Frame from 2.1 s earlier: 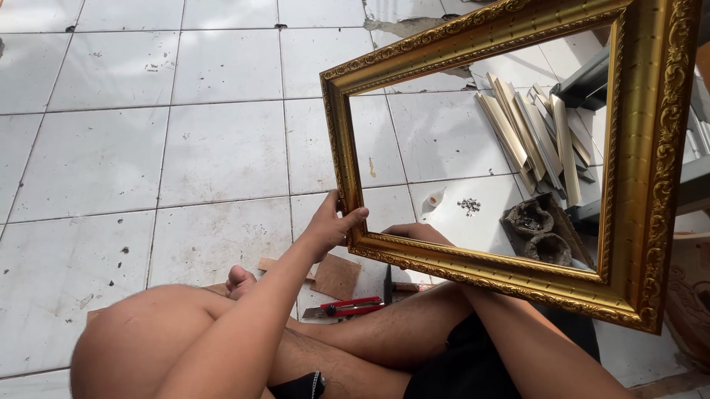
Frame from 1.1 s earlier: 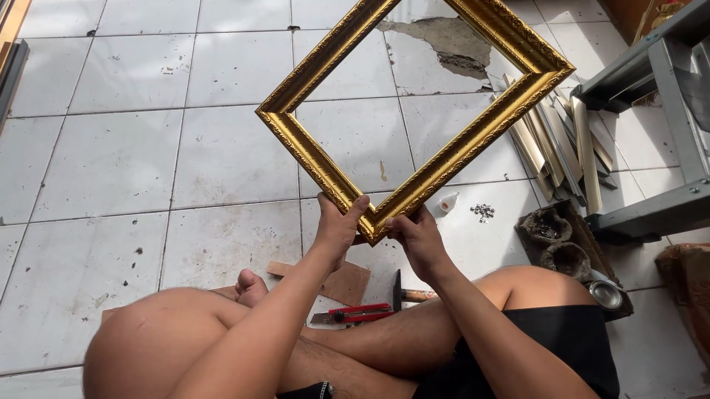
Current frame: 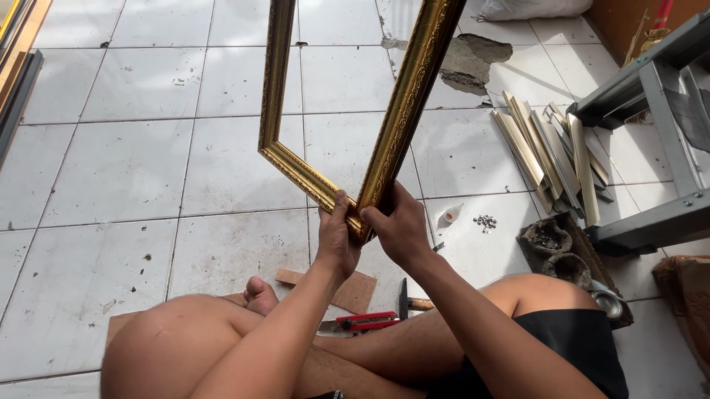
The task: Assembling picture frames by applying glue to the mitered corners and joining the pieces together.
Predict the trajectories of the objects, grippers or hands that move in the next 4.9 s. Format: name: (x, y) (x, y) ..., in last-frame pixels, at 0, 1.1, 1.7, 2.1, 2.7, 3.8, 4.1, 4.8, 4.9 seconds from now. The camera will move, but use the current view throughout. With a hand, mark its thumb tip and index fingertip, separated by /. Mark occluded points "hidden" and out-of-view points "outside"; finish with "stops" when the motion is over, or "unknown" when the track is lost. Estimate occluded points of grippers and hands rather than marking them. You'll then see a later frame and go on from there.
ornate gold picture frame with dark back: (349, 83) (371, 92) (348, 125) (347, 142) (343, 149) (351, 149) stops
small white glue bottle: (450, 216) (450, 216) (450, 216) (450, 216) (450, 216) (377, 230) (378, 227) stops
left hand: (341, 188)/(335, 191) (342, 186)/(356, 196) (360, 204)/(342, 197) (353, 212)/(340, 211) (355, 215)/(342, 214) stops
right hand: (359, 211)/(369, 202) (413, 185)/(387, 196) (399, 188)/(402, 183) (391, 189)/(396, 188) (419, 217)/(421, 221) (374, 236)/(380, 230) (374, 234)/(380, 227) (371, 231)/(378, 227) (370, 230)/(378, 228)

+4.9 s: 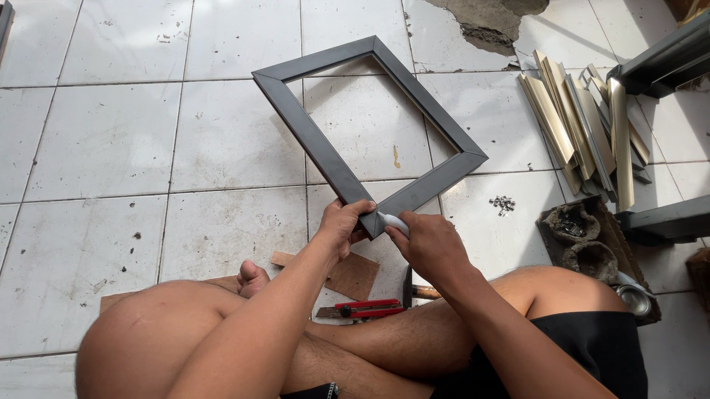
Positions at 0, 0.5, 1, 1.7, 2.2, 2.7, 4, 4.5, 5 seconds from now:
ornate gold picture frame with dark back: (371, 129) (370, 129) (371, 129) (370, 130) (371, 129) (371, 127) (368, 122) (364, 64) (441, 73)
small white glue bottle: (396, 224) (396, 224) (395, 233) (490, 206) (477, 209) stops
left hand: (373, 207)/(361, 203) (374, 207)/(361, 202) (374, 206)/(362, 202) (374, 206)/(361, 201) (374, 207)/(362, 202) (375, 205)/(362, 201) (376, 198)/(363, 191) (391, 194)/(372, 177) (354, 157)/(350, 162)
right hand: (390, 229)/(398, 226) (389, 229)/(401, 229) (388, 241)/(400, 237) (478, 209)/(487, 200) (439, 213)/(453, 215) (374, 221)/(407, 232) (422, 197)/(410, 200) (323, 180)/(385, 111) (464, 149)/(481, 100)

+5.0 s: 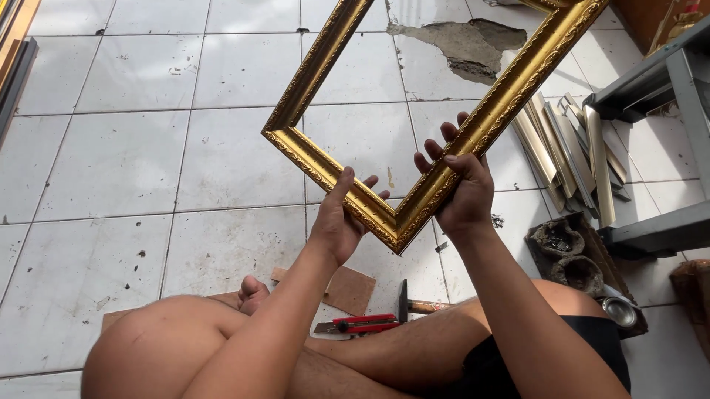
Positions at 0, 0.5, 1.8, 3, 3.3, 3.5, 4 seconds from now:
ornate gold picture frame with dark back: (427, 94) (384, 106) (382, 105) (374, 133) (378, 133) (387, 122) (450, 89)
left hand: (349, 168)/(347, 175) (334, 159)/(324, 162) (352, 171)/(320, 167) (352, 182)/(335, 191) (363, 184)/(349, 196) (367, 169)/(327, 189) (413, 198)/(399, 177)
right hand: (448, 160)/(463, 117) (411, 179)/(408, 178) (414, 167)/(404, 171) (412, 165)/(401, 176) (414, 166)/(402, 177) (416, 163)/(407, 171) (425, 158)/(442, 145)

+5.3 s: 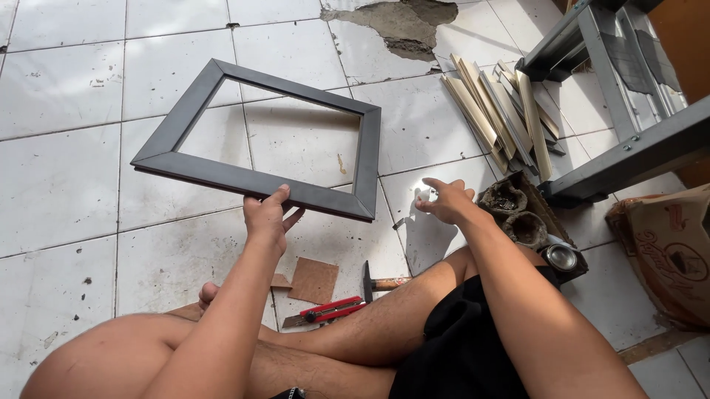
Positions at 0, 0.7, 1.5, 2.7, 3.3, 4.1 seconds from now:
ornate gold picture frame with dark back: (272, 139) (265, 160) stops
small white glue bottle: (425, 196) (371, 218) (368, 228) (367, 228) (370, 231) (409, 188)
left hand: (285, 187)/(260, 189) (266, 206)/(247, 215) (232, 189)/(244, 205) (253, 193)/(247, 208) stops
right hand: (419, 203)/(428, 183) (368, 229)/(373, 219) (364, 238)/(368, 227) (363, 237)/(366, 230) (365, 240)/(372, 235) (405, 197)/(413, 184)

